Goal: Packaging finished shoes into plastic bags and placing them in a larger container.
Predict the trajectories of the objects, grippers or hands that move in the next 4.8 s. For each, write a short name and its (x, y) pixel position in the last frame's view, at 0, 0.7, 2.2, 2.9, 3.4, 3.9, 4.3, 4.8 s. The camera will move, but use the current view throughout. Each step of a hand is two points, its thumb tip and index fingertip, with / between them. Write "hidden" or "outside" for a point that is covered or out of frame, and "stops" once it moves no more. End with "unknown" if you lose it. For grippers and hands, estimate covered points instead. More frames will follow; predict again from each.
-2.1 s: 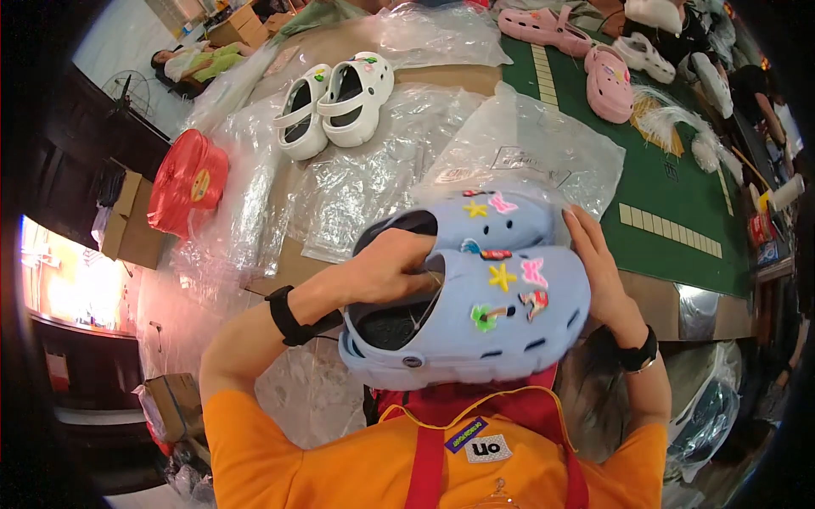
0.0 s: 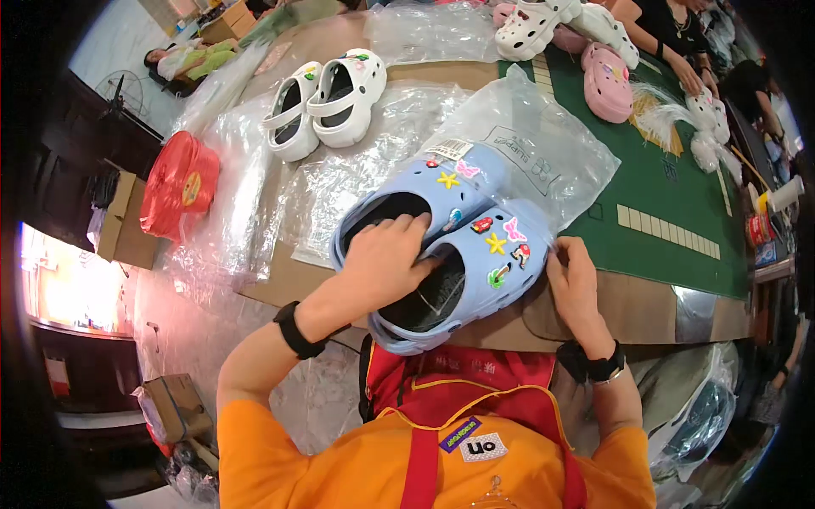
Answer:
pair of light blue clogs with charms: (443, 248) (422, 209) (445, 190) (444, 203) (441, 213) (467, 229) (475, 248) (495, 302)
small frosted plastic bag with barcode: (528, 153) (518, 134) (549, 142) (537, 134) (534, 140) (554, 165) (567, 185) (562, 229)
left hand: (432, 256)/(421, 226) (463, 275)/(509, 225) (469, 188)/(422, 138) (487, 243)/(504, 190) (482, 239)/(493, 197) (505, 280)/(521, 238) (441, 215)/(422, 166) (451, 305)/(459, 247)
right hand: (555, 254)/(560, 243) (530, 224)/(536, 209) (533, 188)/(535, 162) (539, 224)/(545, 209) (529, 240)/(540, 221) (541, 282)/(553, 262) (534, 222)/(536, 203) (539, 259)/(537, 248)

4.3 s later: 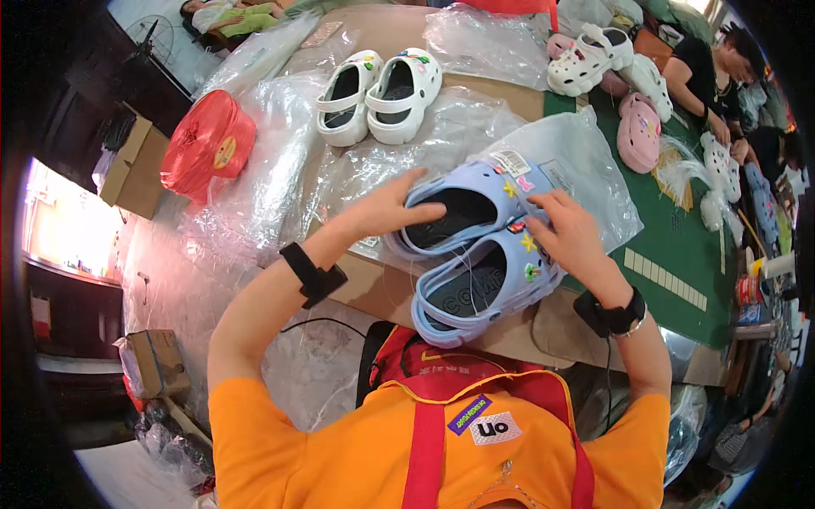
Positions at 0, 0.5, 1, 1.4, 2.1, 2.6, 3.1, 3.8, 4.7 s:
pair of light blue clogs with charms: (475, 248) (495, 302) (504, 292) (473, 287) (498, 285) (488, 294) (494, 308) (330, 235) (299, 256)
small frosted plastic bag with barcode: (567, 185) (561, 229) (568, 216) (544, 205) (542, 201) (563, 224) (616, 237) (631, 272) (631, 272)
large clear plastic bag: (401, 159) (401, 159) (401, 159) (401, 159) (401, 159) (401, 159) (401, 159) (401, 159) (453, 226)
left hand: (441, 215)/(421, 167) (451, 305)/(459, 247) (451, 311)/(468, 245) (449, 223)/(456, 200) (471, 296)/(465, 257) (480, 302)/(485, 279) (453, 309)/(477, 292) (299, 227)/(306, 202) (260, 258)/(267, 238)
right hand: (533, 222)/(535, 203) (538, 259)/(537, 248) (542, 265)/(543, 257) (520, 261)/(516, 244) (565, 299)/(568, 283) (593, 244)/(580, 239) (679, 228)/(649, 214) (684, 285)/(704, 276) (569, 251)/(568, 243)

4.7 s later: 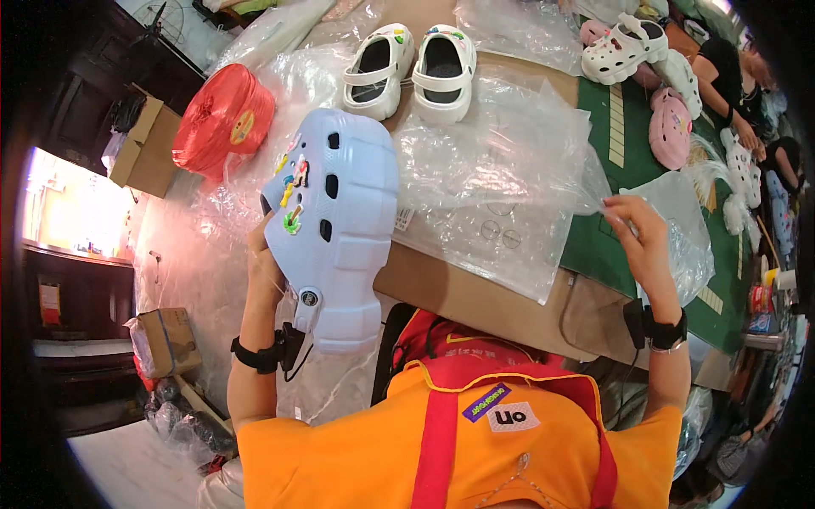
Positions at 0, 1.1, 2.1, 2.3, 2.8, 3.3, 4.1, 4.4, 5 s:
pair of light blue clogs with charms: (331, 223) (448, 175) (431, 198) (423, 196) (332, 155) (476, 272) (512, 232) (506, 200) (514, 173)
large clear plastic bag: (497, 185) (531, 222) (550, 255) (574, 266) (558, 238) (603, 254) (547, 237) (523, 238) (528, 218)
left hand: (290, 226)/(297, 205) (425, 137)/(428, 120) (409, 199)/(408, 180) (392, 192)/(395, 180) (288, 227)/(300, 215) (405, 269)/(420, 259) (507, 225)/(493, 207) (489, 197)/(477, 184) (521, 181)/(494, 161)
right hand: (613, 219)/(612, 211) (588, 326)/(590, 318) (572, 316)/(570, 308) (608, 277)/(606, 268) (640, 206)/(627, 173) (636, 259)/(624, 173) (510, 323)/(451, 294) (531, 341)/(478, 314) (551, 332)/(553, 283)

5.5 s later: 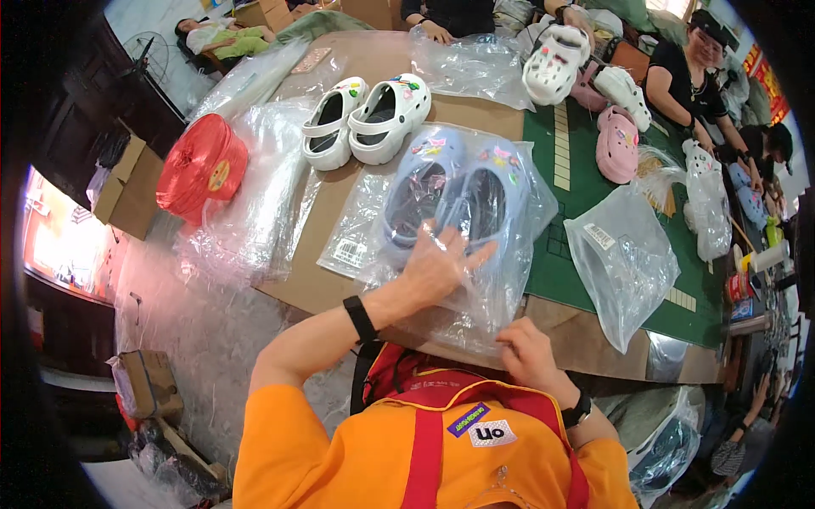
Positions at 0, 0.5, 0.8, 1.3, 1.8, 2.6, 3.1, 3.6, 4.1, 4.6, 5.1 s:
pair of light blue clogs with charms: (458, 197) (458, 197) (458, 197) (459, 193) (471, 190) (599, 288) (734, 432) (697, 455) (715, 414) (683, 448) (673, 444)
large clear plastic bag: (458, 235) (448, 236) (443, 236) (455, 221) (471, 215) (632, 327) (734, 432) (694, 457) (707, 420) (677, 451) (668, 447)
large green woven sack: (666, 458) (666, 458) (666, 458) (666, 458) (666, 458) (666, 458) (666, 458) (666, 458) (666, 458) (666, 458) (626, 449)
left hand: (465, 270)/(490, 247) (366, 266)/(377, 240) (344, 283)/(332, 254) (388, 247)/(402, 242) (437, 249)/(447, 245) (653, 344)/(683, 353) (639, 350)/(662, 357) (666, 461)/(711, 419) (718, 388)/(712, 367) (680, 405)/(675, 414) (682, 399)/(677, 409)
right hand: (505, 346)/(500, 334) (536, 340)/(534, 331) (530, 348)/(533, 308) (477, 278)/(469, 271) (447, 255)/(430, 228) (666, 229)/(661, 208) unknown

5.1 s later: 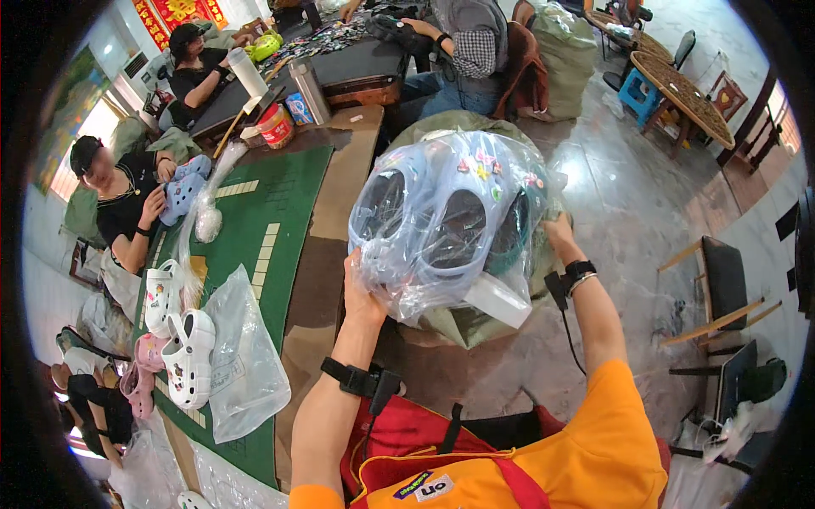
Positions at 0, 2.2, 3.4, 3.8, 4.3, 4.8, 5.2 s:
pair of light blue clogs with charms: (433, 214) (448, 191) stops
small frosted plastic bag with barcode: (243, 359) (243, 359) (247, 361) (246, 402) (238, 470) (198, 483) (233, 474)
large clear plastic bag: (436, 225) (444, 197) stops
large green woven sack: (471, 242) (497, 212) (317, 459) stops
left hand: (355, 246)/(376, 238) (346, 340)/(348, 311) outside/(272, 508) (243, 440)/(213, 426) (217, 499)/(206, 480) outside outside
right hand: (545, 214)/(554, 206) (604, 114)/(608, 112) (276, 371)/(259, 376) (271, 425)/(251, 435) (196, 470)/(183, 478) (200, 483)/(195, 494) (276, 482)/(270, 499)

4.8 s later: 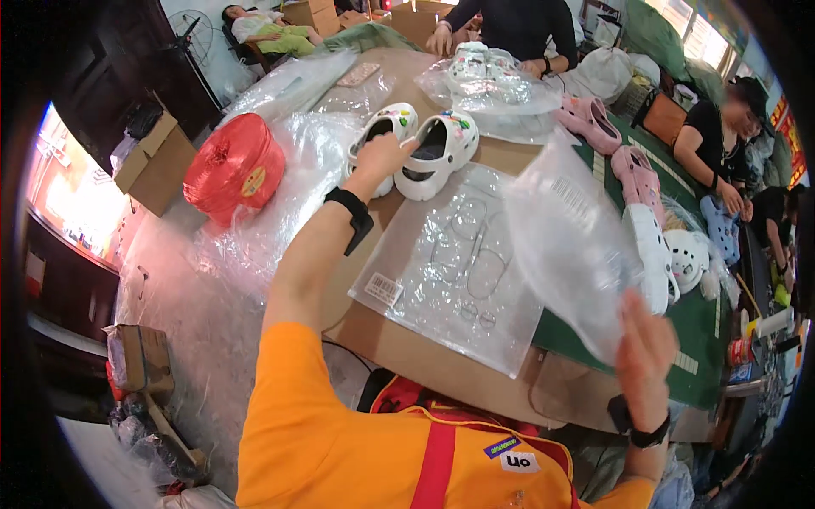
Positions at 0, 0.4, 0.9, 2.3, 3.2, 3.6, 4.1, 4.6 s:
small frosted plastic bag with barcode: (573, 242) (541, 264) (547, 271) (572, 286) (591, 265) (591, 268) (573, 263) (559, 250)
pair of white clogs with charms and black insoles: (414, 151) (411, 148) (417, 187) (430, 239) (510, 350) (498, 334) (479, 330) (473, 320)
left hand: (418, 147)/(392, 146) (410, 146)/(393, 141) (409, 195)/(394, 191) (412, 235)/(399, 225) (487, 327)/(503, 312) (470, 315)/(480, 293) (461, 312)/(449, 300) (452, 313)/(456, 289)
right hand: (633, 324)/(625, 306) (550, 356)/(532, 340) (566, 345)/(559, 322) (585, 359)/(589, 341) (589, 345)/(608, 307) (590, 352)/(594, 314) (578, 357)/(580, 316) (553, 333)/(558, 307)

